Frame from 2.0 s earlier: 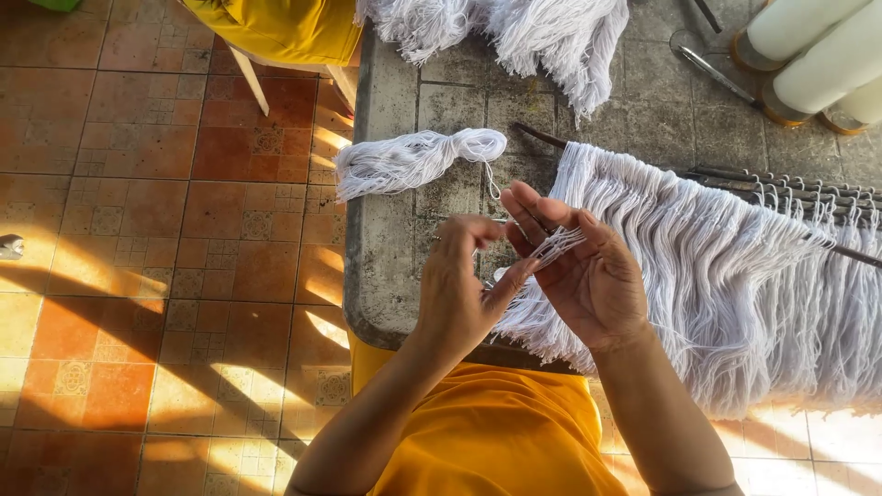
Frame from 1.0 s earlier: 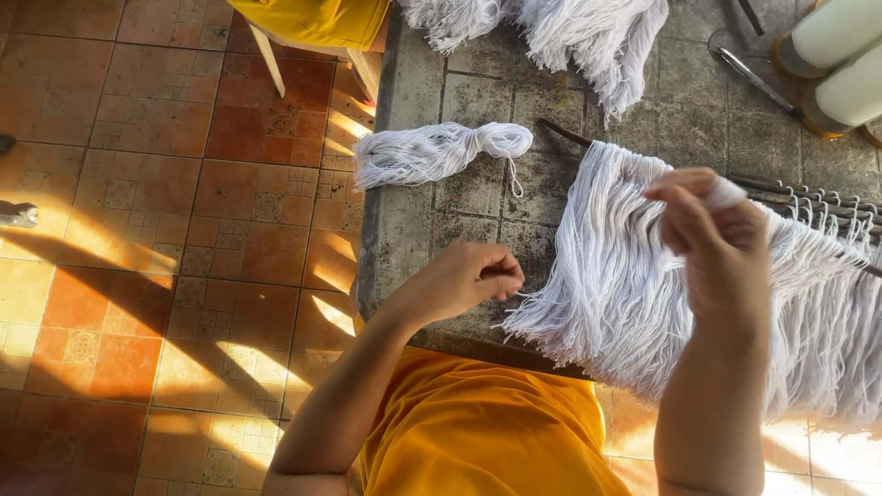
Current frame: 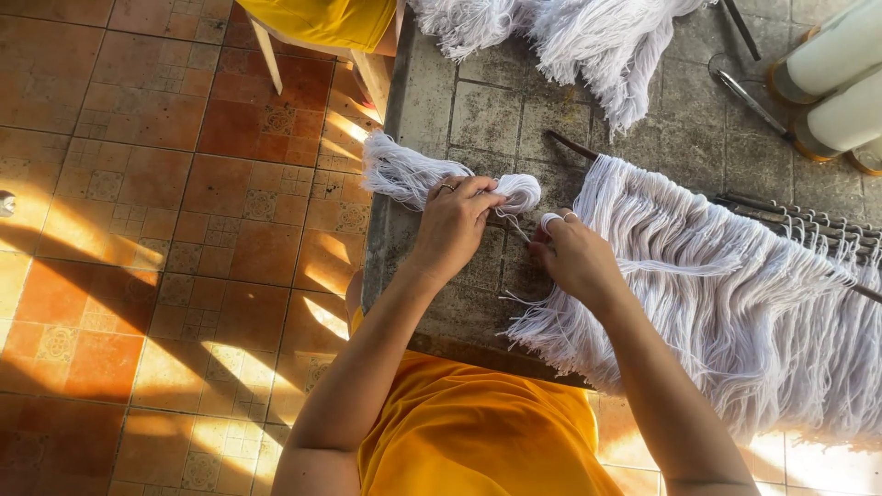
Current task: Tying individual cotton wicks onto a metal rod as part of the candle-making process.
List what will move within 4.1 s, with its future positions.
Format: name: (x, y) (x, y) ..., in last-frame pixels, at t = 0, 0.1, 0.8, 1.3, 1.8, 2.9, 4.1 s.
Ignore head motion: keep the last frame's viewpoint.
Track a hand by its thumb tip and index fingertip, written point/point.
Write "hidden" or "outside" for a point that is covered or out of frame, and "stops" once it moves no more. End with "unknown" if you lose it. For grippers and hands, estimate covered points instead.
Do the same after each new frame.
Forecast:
bunch of looped white wicks: (620, 265) (635, 266) (620, 239) (701, 208) (521, 242) (538, 271) (613, 243)
single white cotton wick: (518, 229) (519, 231) (563, 266) (538, 243) (453, 253) (501, 276) (544, 263)
left hand: (488, 211)/(501, 205) (485, 210)/(501, 204) (561, 272)/(594, 251) (425, 250)/(435, 237) (430, 253)/(424, 251) (497, 283)/(494, 281) (519, 288)/(541, 286)
right hand: (535, 252)/(547, 246) (532, 253)/(537, 251) (571, 269)/(576, 274) (662, 225)/(662, 224) (499, 244)/(478, 267) (506, 283)/(498, 271) (562, 239)/(567, 244)

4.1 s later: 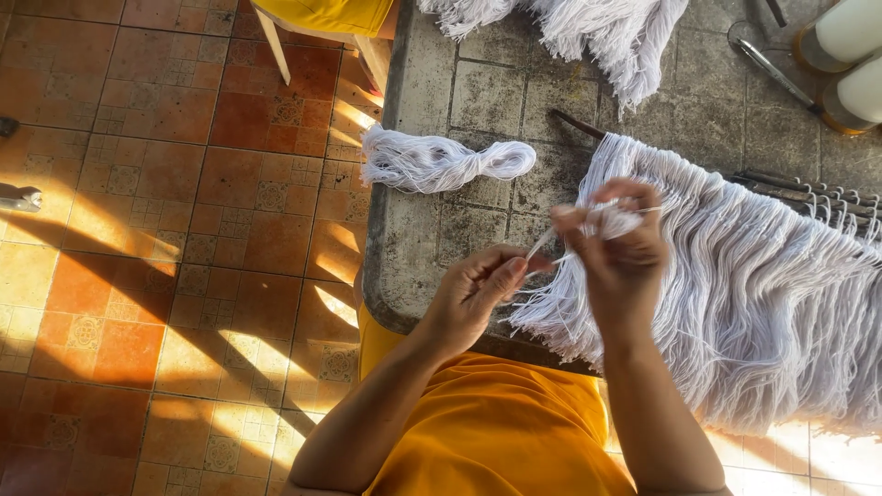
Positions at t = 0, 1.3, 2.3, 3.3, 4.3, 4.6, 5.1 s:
bunch of looped white wicks: (613, 222) (530, 228) (581, 220) (556, 224) (587, 250) (580, 256) (639, 263)
single white cotton wick: (540, 244) (458, 256) (546, 229) (531, 244) (517, 254) (536, 267) (596, 265)
left hand: (515, 271)/(538, 268) (504, 265)/(502, 266) (534, 241)/(527, 233) (516, 245)/(513, 244) (488, 240)/(470, 235) (523, 268)/(517, 256) (580, 259)/(593, 251)
right hand: (560, 218)/(566, 224) (468, 272)/(466, 260) (539, 227)/(544, 227) (545, 234)/(535, 251) (540, 260)/(544, 261) (606, 226)/(561, 238) (598, 284)/(599, 287)

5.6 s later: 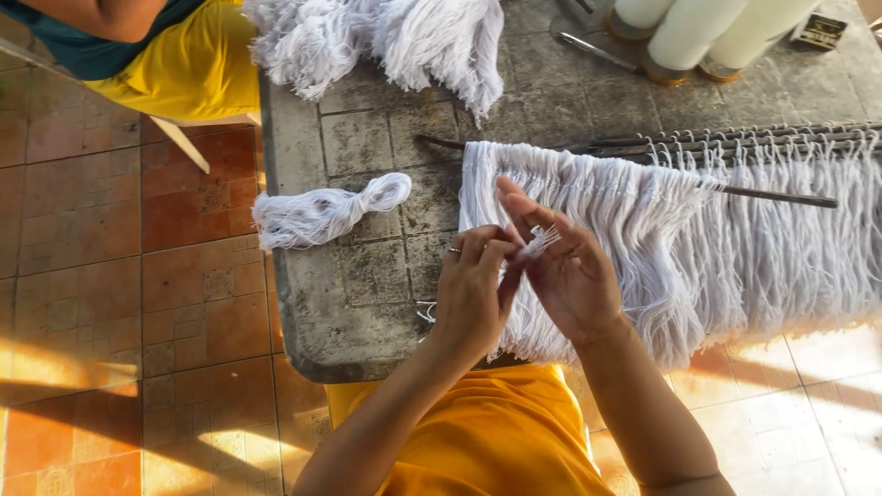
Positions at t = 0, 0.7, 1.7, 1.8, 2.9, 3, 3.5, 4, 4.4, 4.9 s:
knotted bundle of white cotton wicks: (332, 212) (326, 202) (313, 210) stops
bunch of looped white wicks: (537, 244) (503, 202) (414, 319) (402, 278) (405, 237) (403, 239) (357, 256) (434, 211) (362, 221) (349, 214)
single white cotton wick: hidden (405, 240) (381, 428) (401, 386) (351, 272) (350, 273) (314, 275) (354, 263) (307, 245) (296, 239)
left hand: (525, 261)/(515, 257) (343, 214)/(339, 208) (337, 218)/(350, 206) (346, 234)/(377, 212) (319, 292)/(311, 296) (327, 302)/(313, 300) (305, 281)/(323, 268) (298, 267)/(308, 264) (310, 279)/(313, 277) (294, 276)/(306, 280)
right hand: (563, 218)/(513, 198) (502, 167)/(487, 209) (390, 338)/(395, 331) (375, 291)/(367, 269) (388, 262)/(389, 258) (386, 265)/(387, 260) (323, 279)/(307, 268) (394, 239)/(429, 255) (327, 247)/(323, 242) (314, 239)/(312, 238)

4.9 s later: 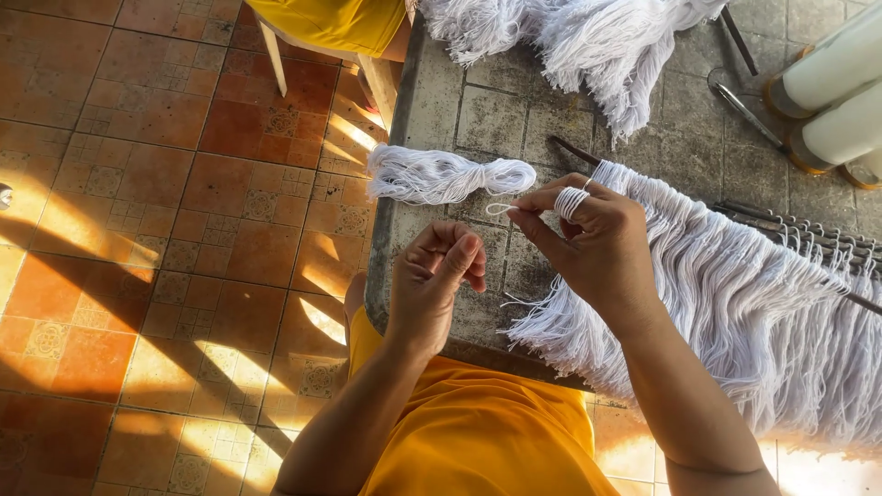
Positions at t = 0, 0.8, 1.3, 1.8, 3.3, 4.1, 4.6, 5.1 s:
bunch of looped white wicks: (569, 204) (606, 251) (610, 246) (653, 222) (604, 251) (584, 259) (596, 266) (585, 254)
single white cotton wick: (500, 208) (488, 259) (477, 288) (535, 256) (563, 255) (550, 270) (535, 263) (536, 266)
left hand: (478, 243)/(480, 249) (521, 263)/(517, 260) (539, 264)/(545, 249) (468, 277)/(457, 277) (560, 257)/(564, 255) (533, 257)/(529, 251) (516, 257)/(515, 243) (533, 264)/(537, 237)
right hand: (517, 215)/(519, 213) (527, 277)/(529, 264) (546, 264)/(550, 254) (613, 215)/(609, 217) (573, 267)/(566, 275) (571, 264)/(551, 274) (559, 271)/(551, 273) (526, 280)/(528, 268)

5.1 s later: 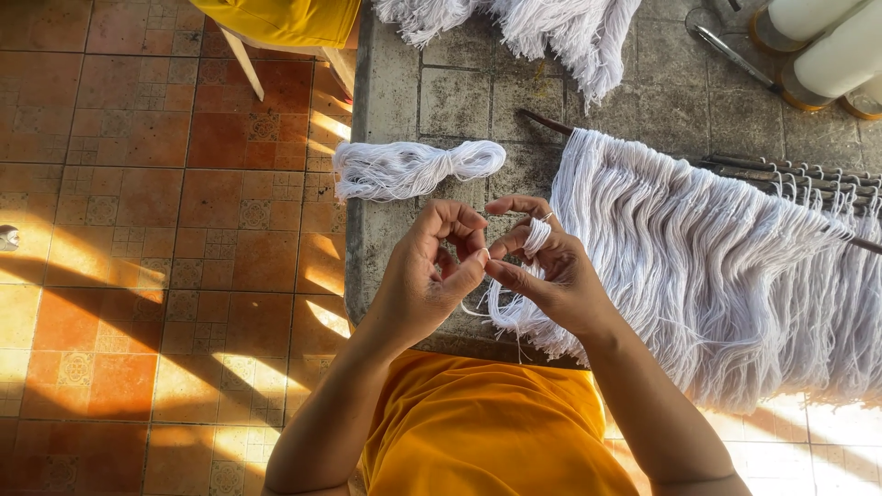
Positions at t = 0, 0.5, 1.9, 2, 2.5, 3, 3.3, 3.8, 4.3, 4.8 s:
knotted bundle of white cotton wicks: (415, 168) (415, 168) (415, 168) (415, 168) (398, 161) (399, 160) (402, 160) (412, 167) stops
bunch of looped white wicks: (536, 240) (566, 237) (548, 241) (560, 232) (505, 139) (510, 167) (569, 368) (618, 252) (549, 249) (554, 248)
single white cotton wick: (487, 259) (506, 253) hidden hidden hidden hidden hidden hidden hidden hidden
single white cotton wick: hidden hidden hidden hidden (490, 229) (490, 229) (490, 229) (502, 237) (473, 267) (444, 272)
single white cotton wick: hidden hidden hidden hidden hidden (435, 181) (441, 232) (448, 237) stops
left hand: (482, 257)/(483, 229) (493, 286)/(503, 255) (526, 273)/(545, 259) (491, 251)/(502, 265) (432, 173)/(436, 164) (426, 168)/(432, 162) (429, 168)/(435, 155) (434, 248)/(454, 227) (449, 256)/(443, 247) (379, 279)/(369, 283)
right hand: (477, 275)/(480, 261) (502, 244)/(509, 239) (581, 203)/(541, 199) (674, 173)/(653, 175) (476, 166)/(470, 153) (476, 192)/(471, 191) (554, 292)/(572, 290) (607, 202)/(616, 187) (476, 270)/(478, 261) (482, 271)/(490, 263)

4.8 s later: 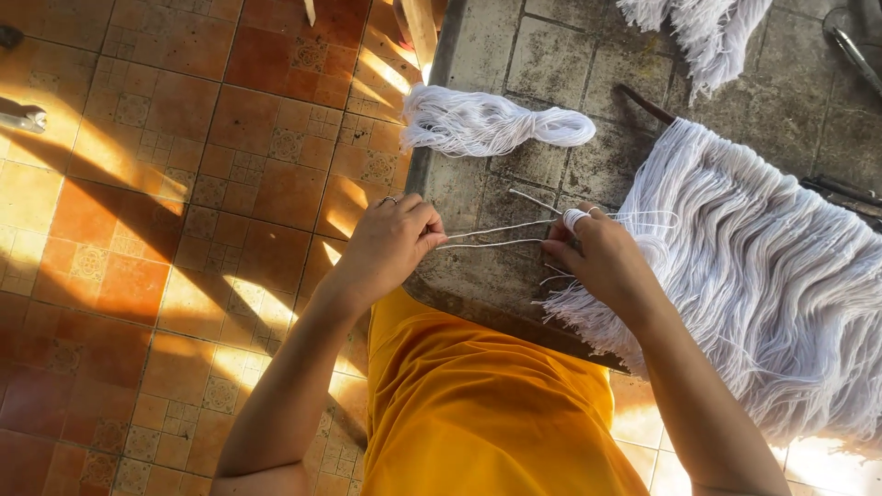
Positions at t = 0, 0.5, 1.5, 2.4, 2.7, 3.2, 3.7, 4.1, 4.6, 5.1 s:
bunch of looped white wicks: (634, 241) (596, 247) (661, 202) (717, 228) (698, 239) (692, 239) (686, 243) (662, 239) (677, 245) (679, 238)
single white cotton wick: (493, 242) (488, 244) (555, 217) (545, 241) (621, 241) (616, 247) (609, 244) (589, 249) (576, 241) (573, 256)
left hand: (441, 236)/(430, 238) (473, 258)/(462, 255) (557, 235)/(556, 226) (651, 340)/(642, 325) (633, 240)/(622, 238) (636, 259)/(627, 257) (630, 251)/(634, 251) (604, 244)/(609, 251) (581, 227)/(580, 245) (615, 253)/(606, 253)
right hand: (548, 250)/(556, 243) (488, 267)/(485, 241) (598, 216)/(605, 210) (646, 230)/(652, 227) (624, 252)/(633, 244) (631, 247)/(635, 244) (629, 257)/(631, 256) (635, 244)/(617, 250) (637, 246)/(631, 261) (618, 254)/(615, 249)

